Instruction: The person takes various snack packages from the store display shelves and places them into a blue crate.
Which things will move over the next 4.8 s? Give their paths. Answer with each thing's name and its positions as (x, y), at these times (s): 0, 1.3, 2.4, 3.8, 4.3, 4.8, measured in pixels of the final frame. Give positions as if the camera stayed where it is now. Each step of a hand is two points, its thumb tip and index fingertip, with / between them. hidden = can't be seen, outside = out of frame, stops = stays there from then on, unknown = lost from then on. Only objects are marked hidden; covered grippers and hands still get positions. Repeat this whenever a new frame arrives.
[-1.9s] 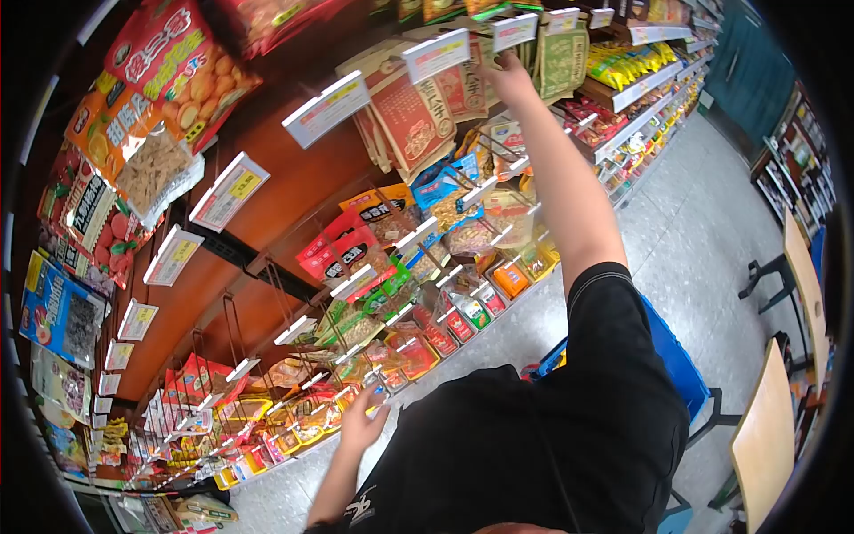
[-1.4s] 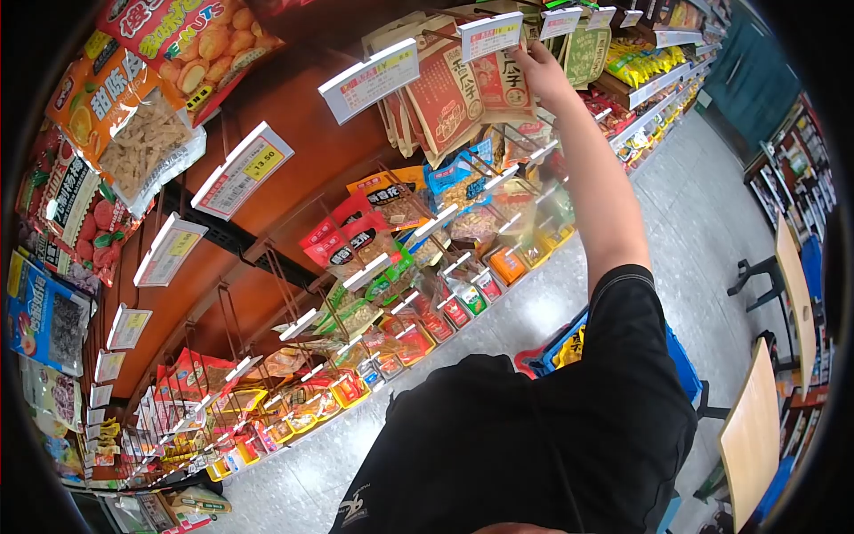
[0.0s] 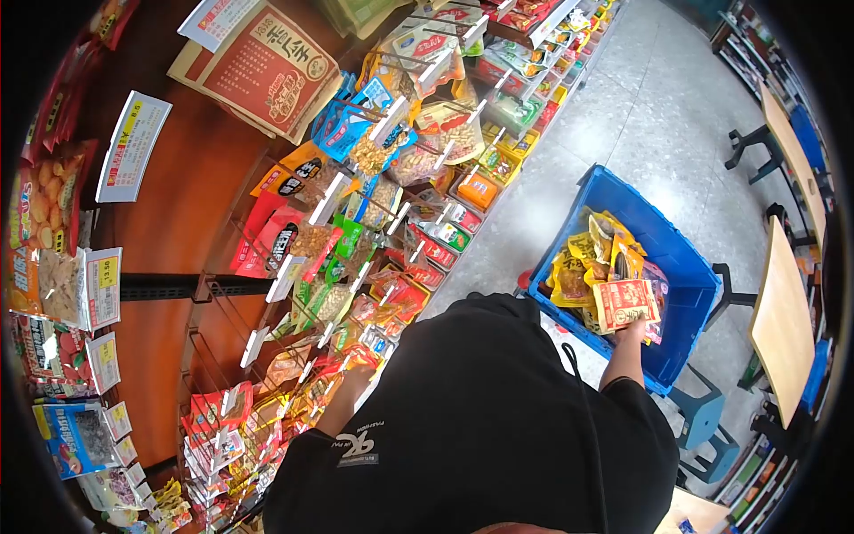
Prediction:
bunch of blue peanut bags: (363, 136) (356, 129) (412, 163) (614, 262) (623, 243) (623, 243)
left hand: (374, 370)/(373, 367) (369, 154)/(331, 153) (404, 188)/(393, 168) (441, 285)/(444, 286) (415, 280)/(402, 264) (410, 120)/(357, 114)
right hand: (642, 310)/(635, 306) (627, 283)/(641, 279) (595, 277)/(599, 270) (582, 273)/(568, 282) (427, 140)/(426, 138) (500, 250)/(497, 249)

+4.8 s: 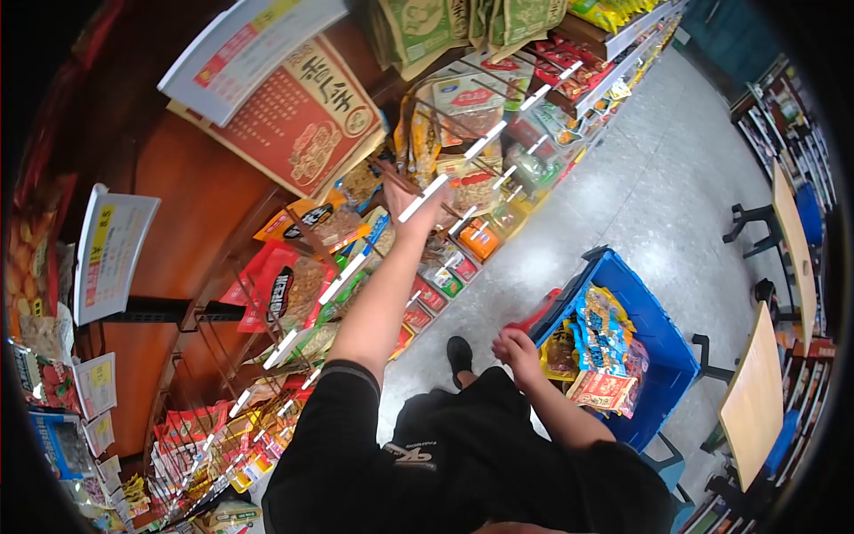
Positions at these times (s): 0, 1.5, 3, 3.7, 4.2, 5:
bunch of yellow peanut bags: (416, 144) (563, 331) (599, 323) stops
blue peanut bag: (356, 184) (356, 184) (363, 157) (402, 191) (424, 232) (540, 333)
left hand: (442, 187)/(384, 166) (510, 268)/(507, 254) (366, 175)/(379, 169) (423, 238)/(434, 236) (461, 318)/(453, 302) (510, 393)/(513, 385)
right hand: (505, 337)/(502, 334) (592, 337)/(583, 314) (591, 376)/(594, 371) (578, 360)/(581, 352) (558, 347)/(555, 343) (577, 388)/(576, 378)

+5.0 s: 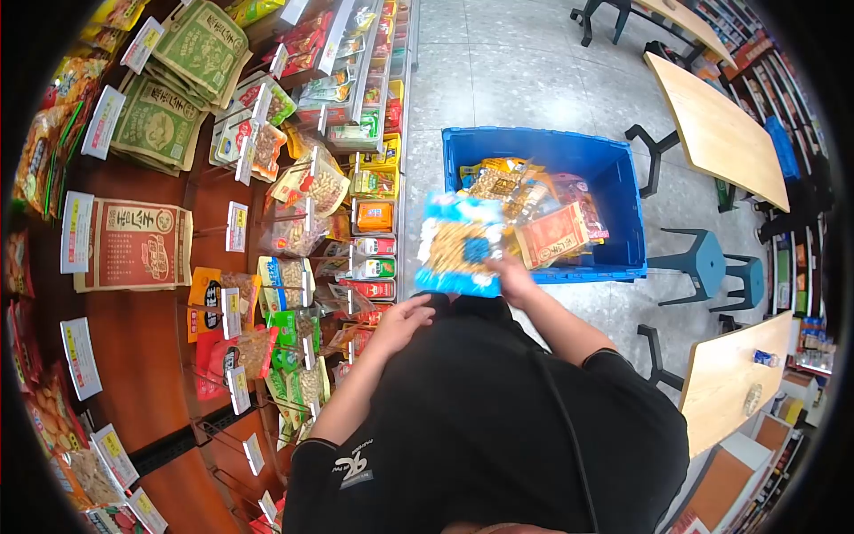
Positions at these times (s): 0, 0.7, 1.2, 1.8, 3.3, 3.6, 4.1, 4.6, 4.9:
blue peanut bag: (460, 244) (575, 178) (575, 178) (575, 178) (575, 178) (575, 178) hidden hidden hidden
red peanut bag: (229, 363) (229, 363) (229, 363) (229, 363) (582, 224) (625, 208) (625, 208) (625, 208) hidden
orange peanut bag: (220, 300) (220, 300) (220, 300) (220, 300) (640, 275) (647, 280) (595, 212) (599, 227) (599, 227)
left hand: (423, 312)/(427, 303) (369, 376)/(368, 363) (308, 418)/(290, 416) (295, 416)/(278, 415) (603, 226)/(595, 227) (605, 230)/(594, 229) (479, 330)/(472, 325) (467, 457)/(471, 460) (457, 496)/(459, 493)
right hand: (487, 260)/(482, 253) (413, 301)/(409, 302) (335, 349)/(338, 348) (316, 348)/(323, 348) (658, 288)/(650, 282) (668, 291)/(659, 284) (613, 207)/(612, 208) (579, 285)/(581, 277) (521, 378)/(523, 374)

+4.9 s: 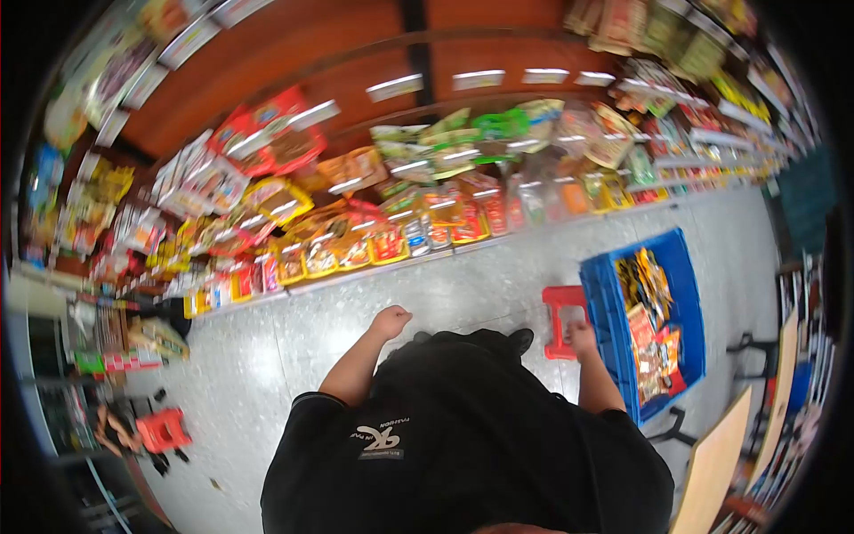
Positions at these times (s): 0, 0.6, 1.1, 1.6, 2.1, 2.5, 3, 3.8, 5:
red fish snack bag: (282, 131) (282, 131) (292, 127) (284, 148) (278, 172) (282, 178) (304, 230) (328, 338) (580, 347)
red fish snack bag: (236, 138) (236, 138) (236, 138) (240, 152) (240, 141) (247, 139) (234, 156) (232, 188) (475, 262)
left hand: (409, 314)/(404, 319) (310, 378)/(314, 383) (229, 282)/(225, 275) (230, 179)/(223, 170) (233, 141)/(226, 137) (232, 147)/(230, 139) (211, 166)/(211, 157) (204, 203)/(201, 190) (496, 277)/(499, 266)
right hand: (572, 323)/(570, 326) (448, 260)/(451, 261) (279, 135)/(298, 108) (263, 154)/(267, 146) (253, 165)/(259, 157) (251, 174)/(257, 162) (267, 229)/(274, 218) (278, 360)/(287, 345) (615, 373)/(616, 362)

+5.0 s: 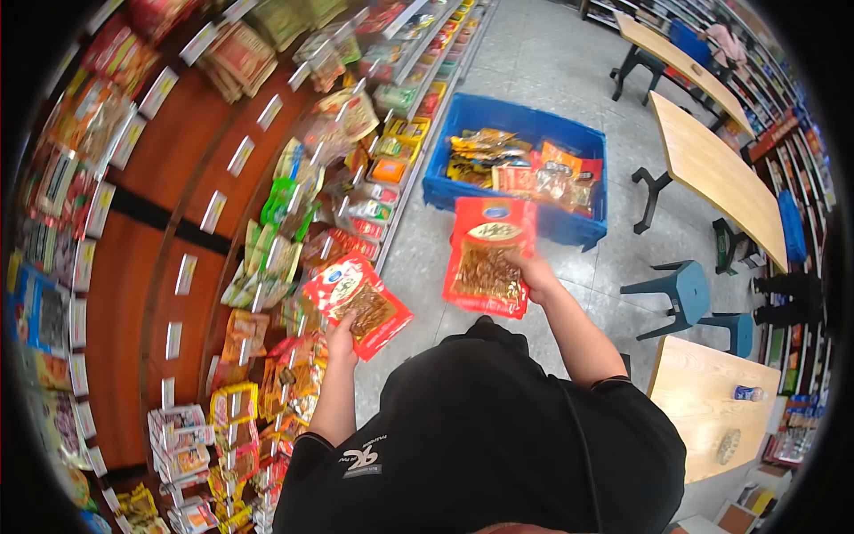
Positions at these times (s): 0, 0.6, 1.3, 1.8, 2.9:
red fish snack bag: (490, 256) (560, 160) stops
red fish snack bag: (358, 306) (507, 150) (516, 163) stops
left hand: (353, 310)/(349, 300) (493, 124)/(482, 124) (427, 102)/(415, 107) (498, 176)/(482, 178) (389, 455)/(394, 455)
right hand: (507, 251)/(501, 242) (561, 225)/(555, 231) (520, 220)/(521, 225) (529, 227)/(529, 231) (473, 333)/(475, 332)

